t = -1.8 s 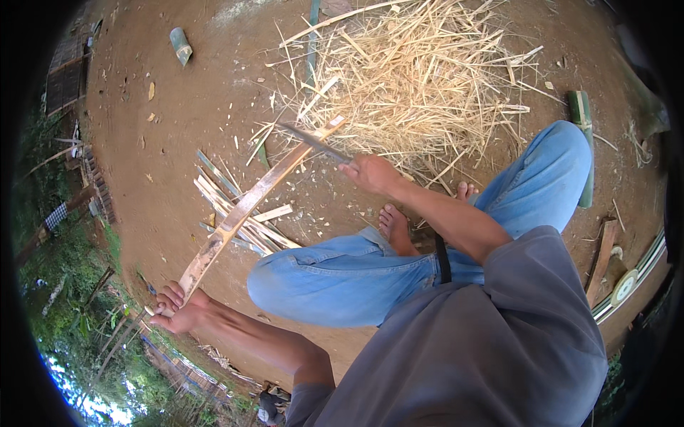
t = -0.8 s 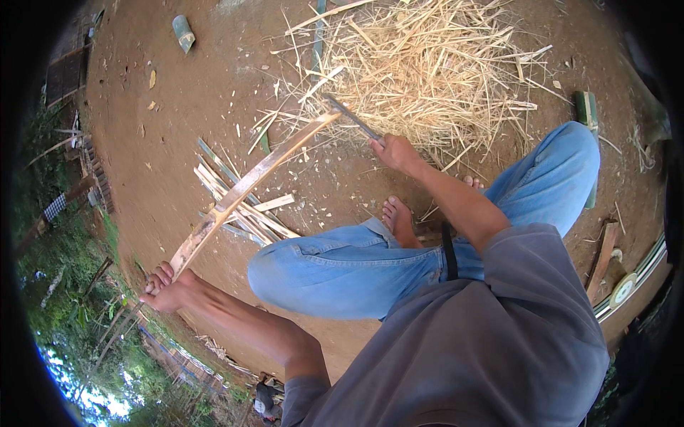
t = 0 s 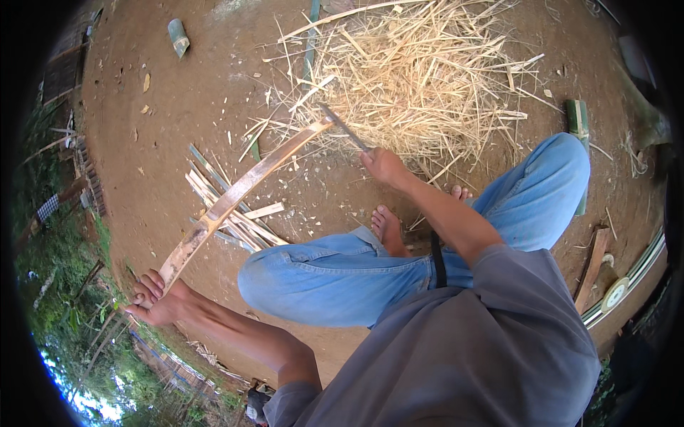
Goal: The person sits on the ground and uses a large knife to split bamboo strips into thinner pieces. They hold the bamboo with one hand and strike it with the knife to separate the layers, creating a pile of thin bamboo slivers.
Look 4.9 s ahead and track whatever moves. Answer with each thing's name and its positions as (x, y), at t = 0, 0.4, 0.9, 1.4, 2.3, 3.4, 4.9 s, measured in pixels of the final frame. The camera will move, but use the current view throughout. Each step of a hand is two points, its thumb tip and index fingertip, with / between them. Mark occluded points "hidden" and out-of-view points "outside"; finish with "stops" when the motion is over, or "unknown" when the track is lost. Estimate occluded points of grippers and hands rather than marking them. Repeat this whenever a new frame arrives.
long split bamboo strip: (236, 193) (245, 198) (250, 197) (256, 207) (252, 250) (251, 216) (270, 238)
large knife: (353, 136) (336, 144) (361, 137) (348, 160) (340, 204) (385, 175) (393, 193)
left hand: (128, 314)/(147, 304) (139, 328)/(161, 320) (143, 329)/(163, 324) (162, 322)/(177, 315) (175, 349)/(187, 348) (167, 305)/(165, 306) (165, 343)/(159, 324)
right hand: (356, 159)/(369, 165) (358, 163)/(373, 164) (381, 156)/(394, 164) (364, 178)/(378, 177) (363, 224)/(375, 218) (388, 199)/(401, 201) (404, 213)/(411, 212)

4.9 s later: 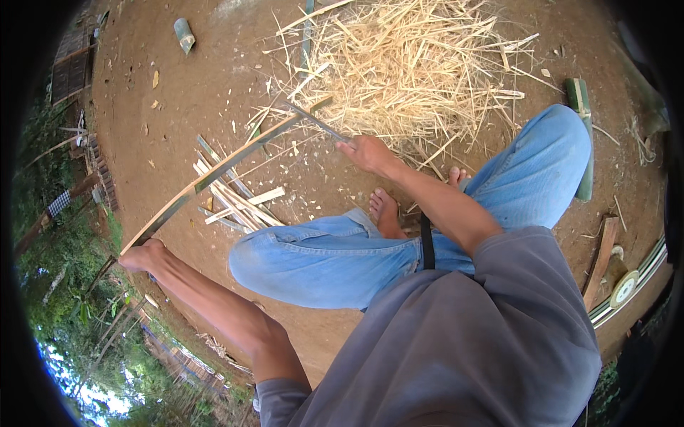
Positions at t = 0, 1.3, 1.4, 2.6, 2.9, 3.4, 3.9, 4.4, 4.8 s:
long split bamboo strip: (217, 171) (236, 164) (237, 166) (234, 165) (230, 169) (230, 175) (234, 175) (224, 178) (232, 171)
large knife: (327, 129) (337, 121) (333, 129) (332, 134) (336, 134) (363, 129) (376, 129) (366, 132) (384, 117)
left hand: (117, 245)/(119, 235) (129, 268)/(136, 247) (130, 268)/(137, 247) (136, 257)/(140, 252) (129, 264)/(140, 269) (127, 273)/(137, 275) (127, 277)/(137, 276) (121, 279)/(132, 278) (134, 281)/(135, 263)
right hand: (335, 146)/(351, 151) (359, 132)/(370, 141) (360, 133)/(372, 141) (367, 141)/(374, 148) (368, 145)/(380, 149) (383, 147)/(393, 154) (384, 155)/(392, 163) (386, 150)/(395, 162) (384, 143)/(393, 153)

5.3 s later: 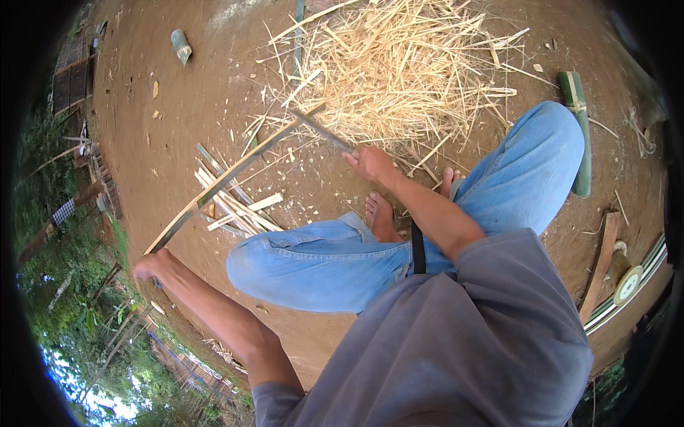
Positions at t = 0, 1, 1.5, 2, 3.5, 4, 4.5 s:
long split bamboo strip: (220, 183) (198, 186) (201, 188) (195, 192) (203, 191) (206, 187) (202, 191)
large knife: (329, 136) (273, 162) (297, 143) (301, 150) (291, 145) (293, 139) (322, 128)
left hand: (137, 271)/(139, 255) (121, 264)/(129, 260) (126, 271)/(133, 265) (121, 280)/(126, 274) (124, 278)/(135, 280) (130, 284)/(139, 284) (123, 292)/(132, 290)
right hand: (351, 152)/(361, 157) (300, 173)/(316, 173) (307, 167)/(322, 171) (319, 168)/(335, 176) (313, 158)/(328, 165) (314, 155)/(330, 162) (325, 153)/(339, 162)

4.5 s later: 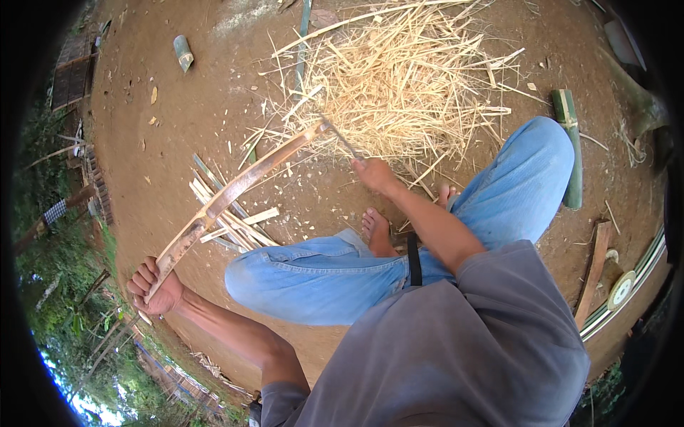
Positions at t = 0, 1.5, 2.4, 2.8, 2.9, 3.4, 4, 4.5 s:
long split bamboo strip: (229, 194) (243, 185) (245, 188) (239, 185) (236, 181) (234, 171) (247, 170) (254, 172)
large knife: (344, 141) (338, 137) (339, 141) (320, 151) (310, 163) (335, 133) (358, 125) (374, 126)
left hand: (136, 299)/(145, 297) (128, 294)/(152, 291) (130, 283)/(155, 296) (128, 272)/(152, 287) (126, 266)/(149, 281) (125, 252)/(145, 267) (132, 254)/(151, 269) (143, 258)/(162, 272)
right hand: (347, 164)/(358, 174) (351, 162)/(364, 169) (351, 165)/(364, 171) (345, 164)/(357, 173) (342, 169)/(354, 173) (354, 151)/(367, 159) (360, 148)/(371, 157) (375, 148)/(383, 157)

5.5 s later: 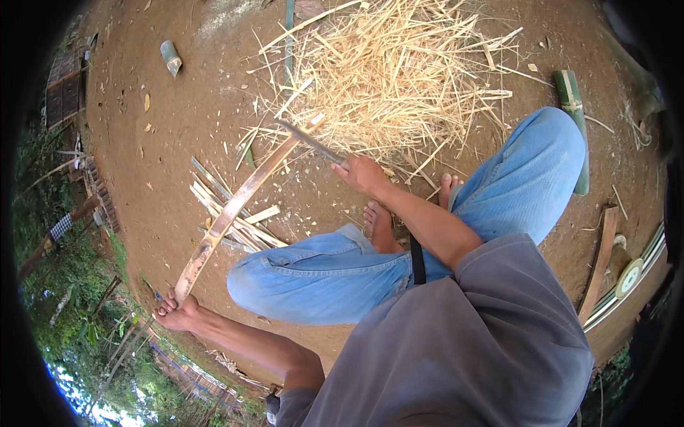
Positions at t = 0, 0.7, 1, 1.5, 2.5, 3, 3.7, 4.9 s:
long split bamboo strip: (239, 197) (234, 196) (235, 196) (222, 204) (194, 257) (207, 249) (207, 216) (132, 368)
large knife: (318, 146) (327, 138) (316, 148) (331, 139) (279, 200) (312, 181) (317, 155) (266, 419)
left hand: (152, 308)/(164, 313) (148, 299)/(157, 304) (150, 295)/(157, 302) (143, 298)/(150, 303) (130, 339)/(147, 345) (131, 340)/(151, 346) (119, 309)/(140, 318) unknown
right hand: (339, 167)/(354, 168) (340, 164)/(357, 164) (334, 168)/(350, 165) (334, 164)/(351, 164) (300, 216)/(319, 220) (312, 208)/(330, 211) (330, 178)/(347, 180) (222, 414)/(235, 398)

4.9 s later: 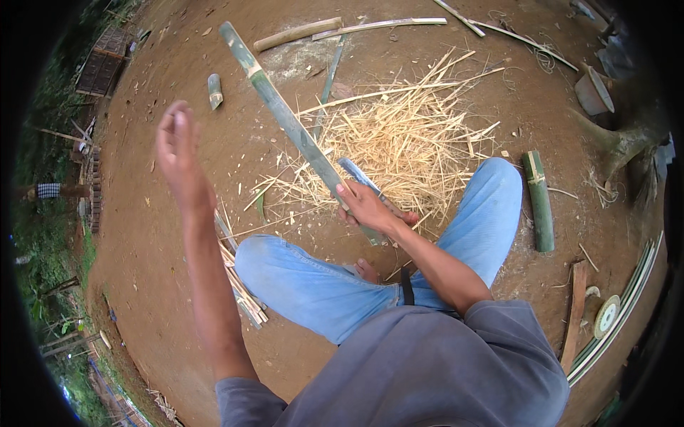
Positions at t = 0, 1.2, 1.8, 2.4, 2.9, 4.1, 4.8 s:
long split bamboo strip: (296, 131) (126, 220) (129, 277) (107, 360) (150, 372) (242, 187) (261, 142)
large knife: (374, 190) (345, 212) (376, 224) (356, 248) (381, 283) (279, 195) (343, 153)
left hand: (184, 115)/(181, 103) (61, 208)/(71, 192) (37, 255)/(46, 232) unknown
right hand: (338, 189)/(338, 199) (364, 217)/(377, 212) (400, 259)/(407, 242) (365, 297)/(378, 278) (394, 296)/(408, 301) (310, 230)/(312, 220) (352, 171)/(354, 172)

